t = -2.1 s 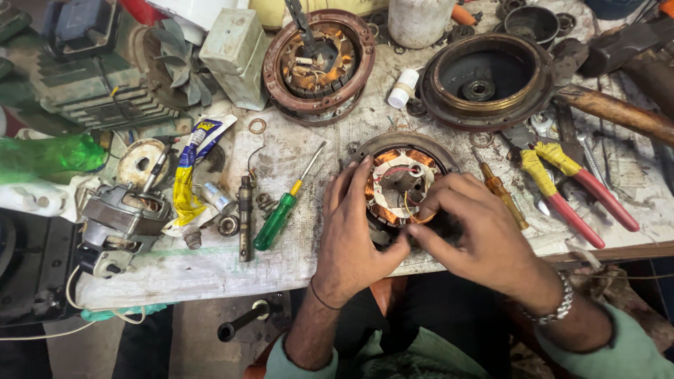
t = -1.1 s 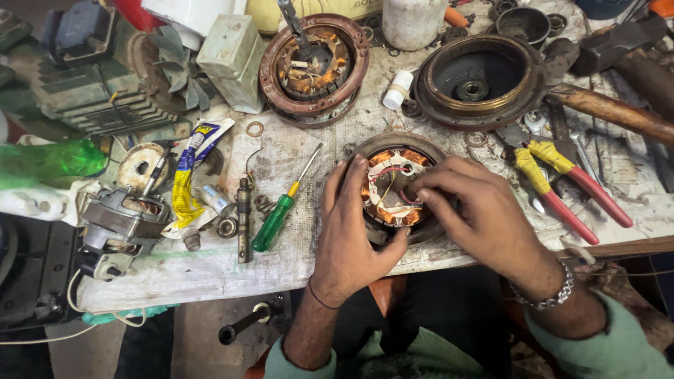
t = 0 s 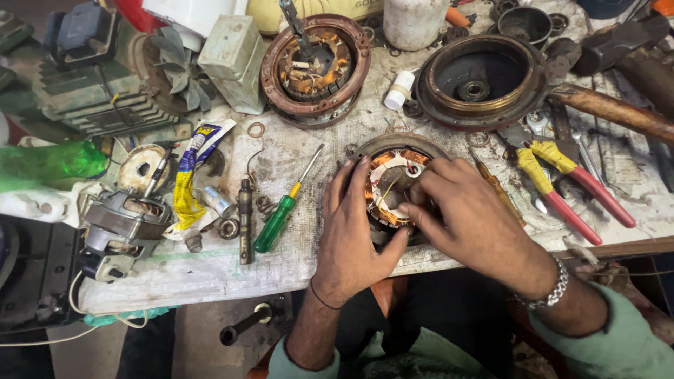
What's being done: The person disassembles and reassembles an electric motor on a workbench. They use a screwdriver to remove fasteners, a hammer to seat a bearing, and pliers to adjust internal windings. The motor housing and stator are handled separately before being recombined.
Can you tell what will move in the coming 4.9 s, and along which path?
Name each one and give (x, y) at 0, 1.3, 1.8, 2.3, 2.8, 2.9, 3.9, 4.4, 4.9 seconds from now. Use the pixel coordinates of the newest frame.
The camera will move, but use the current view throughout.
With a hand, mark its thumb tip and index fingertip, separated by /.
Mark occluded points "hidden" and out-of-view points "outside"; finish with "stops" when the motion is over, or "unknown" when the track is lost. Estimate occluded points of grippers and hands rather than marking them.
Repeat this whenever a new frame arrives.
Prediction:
amber-handled screwdriver: (495, 186) (495, 186) (495, 186) (495, 186) (495, 186) (495, 186) (495, 186) (487, 199) (479, 211)
left hand: (404, 233)/(362, 160) (403, 230)/(362, 158) (404, 229)/(363, 159) (404, 233)/(363, 161) (402, 230)/(382, 187) (394, 223)/(397, 205) (397, 229)/(367, 161) (403, 226)/(367, 161) (409, 228)/(361, 161)
right hand: (408, 216)/(425, 204) (429, 224)/(426, 229) (414, 233)/(414, 210) (470, 204)/(454, 190) (440, 230)/(422, 221) (435, 222)/(424, 214) (407, 206)/(416, 197) (472, 185)/(481, 169) (475, 224)/(473, 192)

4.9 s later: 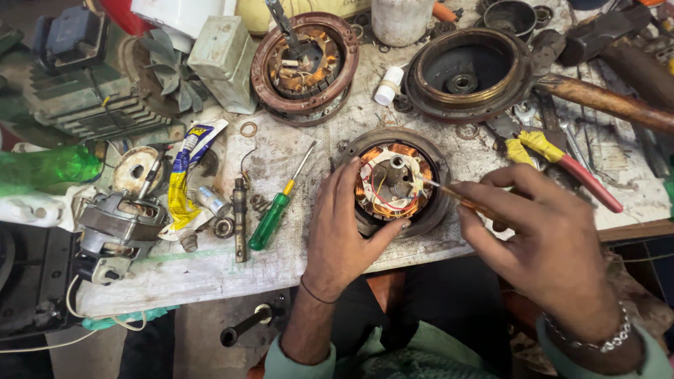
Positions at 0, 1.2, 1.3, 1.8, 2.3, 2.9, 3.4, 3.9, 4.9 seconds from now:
amber-handled screwdriver: (467, 201) (407, 203) (420, 200) (424, 184) (483, 159) (489, 162) (495, 166) stops
left hand: (403, 223)/(353, 158) (402, 220)/(378, 172) (406, 219)/(379, 173) (401, 222)/(380, 170) (400, 225)/(362, 161) (397, 226)/(364, 161) (395, 225)/(361, 159) (395, 226)/(361, 161) (387, 224)/(361, 159)
right hand: (466, 216)/(463, 185) (409, 223)/(411, 196) (425, 213)/(423, 191) (427, 198)/(429, 185) (477, 169)/(490, 141) (427, 193)/(434, 184) (415, 187)/(420, 172) (415, 195)/(431, 192) (415, 200)/(418, 181)

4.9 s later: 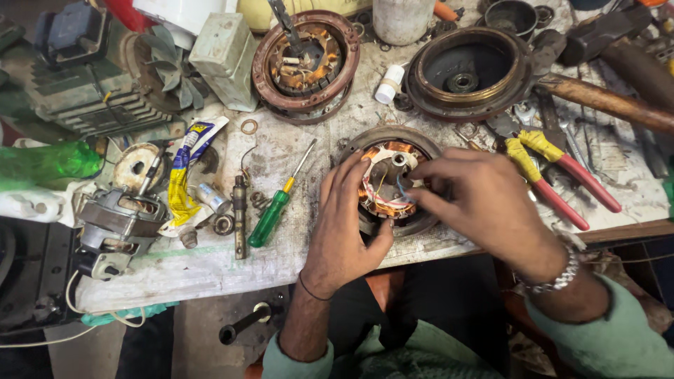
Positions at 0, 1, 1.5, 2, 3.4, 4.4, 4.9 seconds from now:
left hand: (387, 223)/(362, 157) (403, 195)/(413, 178) (397, 179)/(407, 154) (395, 175)/(405, 153) (377, 186)/(397, 152) (382, 222)/(392, 208) (358, 220)/(368, 203)
right hand: (415, 199)/(419, 180) (404, 200)/(412, 175) (403, 205)/(412, 179) (420, 195)/(409, 175) (405, 253)/(410, 235) (433, 203)/(429, 161) (424, 213)/(425, 166)

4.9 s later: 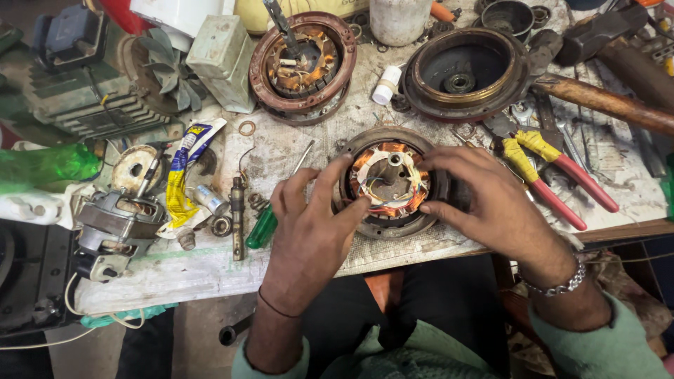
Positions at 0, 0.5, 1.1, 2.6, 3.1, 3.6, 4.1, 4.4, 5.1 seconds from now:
copper-wound stator in round grey housing: (391, 182) (391, 182) (391, 181) (374, 171) (371, 184) stops
ball-peen hammer with light wooden handle: (586, 95) (586, 95) (586, 95) (536, 203) (597, 197) (560, 203) (530, 199) (522, 201) (501, 214)
left hand: (356, 221)/(366, 204) (417, 242)/(344, 163) (411, 216)/(367, 123) (404, 126)/(382, 172) (416, 165)/(373, 176) (404, 172)/(352, 131) (369, 200)/(362, 134) (344, 182)/(364, 139) (353, 208)/(355, 183)
right hand: (422, 213)/(423, 166) (438, 203)/(449, 165) (453, 207)/(454, 167) (548, 238)/(553, 218) (590, 223)/(584, 216) (559, 231)/(553, 216) (542, 238)/(538, 216) (537, 241)/(536, 218) (514, 246)/(526, 228)

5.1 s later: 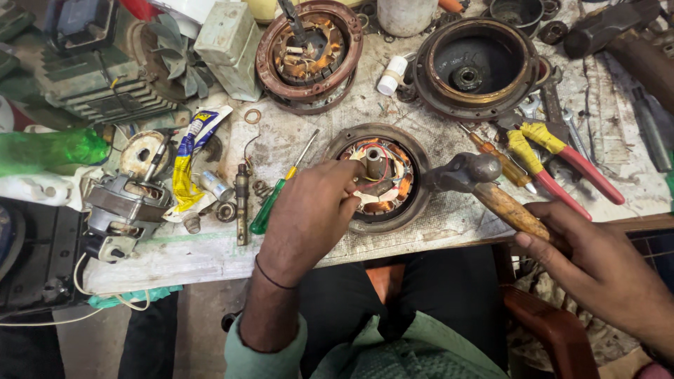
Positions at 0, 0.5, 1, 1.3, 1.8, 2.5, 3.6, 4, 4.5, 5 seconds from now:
copper-wound stator in round grey housing: (376, 178) (376, 178) (373, 177) (374, 176) (374, 153) (361, 148) (368, 151) (373, 151) (375, 152) (382, 157)
ball-peen hammer with light wooden handle: (505, 207) (506, 210) (509, 209) (508, 208) (572, 206) hidden (525, 245) (539, 237) outside (585, 238)
left hand: (358, 198)/(359, 173) (367, 210)/(373, 191) (426, 148)/(385, 116) (391, 123)/(394, 149) (393, 92)/(393, 128) (391, 95)/(392, 131) (394, 92)/(393, 124) (407, 95)/(407, 124) (418, 94)/(409, 128) (425, 104)/(419, 136)
right hand: (517, 241)/(530, 223) (521, 244)/(531, 226) (521, 243)/(534, 222) (522, 242)/(534, 221) (547, 249)/(557, 221) (579, 264)/(585, 236) (547, 282)/(545, 267) (550, 277)/(549, 259) (589, 274)/(582, 254) (563, 284)/(566, 250)

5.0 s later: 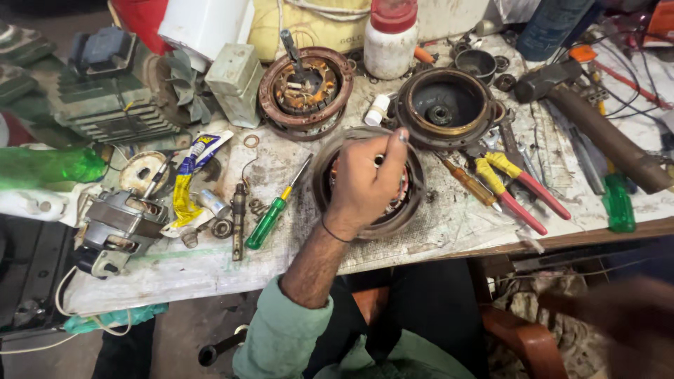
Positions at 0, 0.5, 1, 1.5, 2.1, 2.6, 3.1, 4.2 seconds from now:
copper-wound stator in round grey housing: (369, 182) (368, 175) (362, 170) (363, 175) (371, 170) (368, 176) (360, 178) (361, 174)
ball-peen hammer with light wooden handle: (545, 255) (493, 254) (506, 260) (498, 256) (489, 252) (505, 269) hidden (517, 263)
left hand: (405, 138)/(401, 165) (423, 143)/(417, 168) (392, 121)/(389, 155) (404, 132)/(397, 155) (435, 146)/(416, 171) (398, 125)/(386, 164) (402, 135)/(395, 161) (398, 126)/(391, 158)
right hand: (530, 299)/(530, 268) (516, 292)/(516, 269) (513, 295)/(514, 272) (512, 300)/(518, 278) (515, 297)/(515, 274) (522, 299)/(520, 270) (540, 292)/(542, 267) (525, 289)/(520, 273)

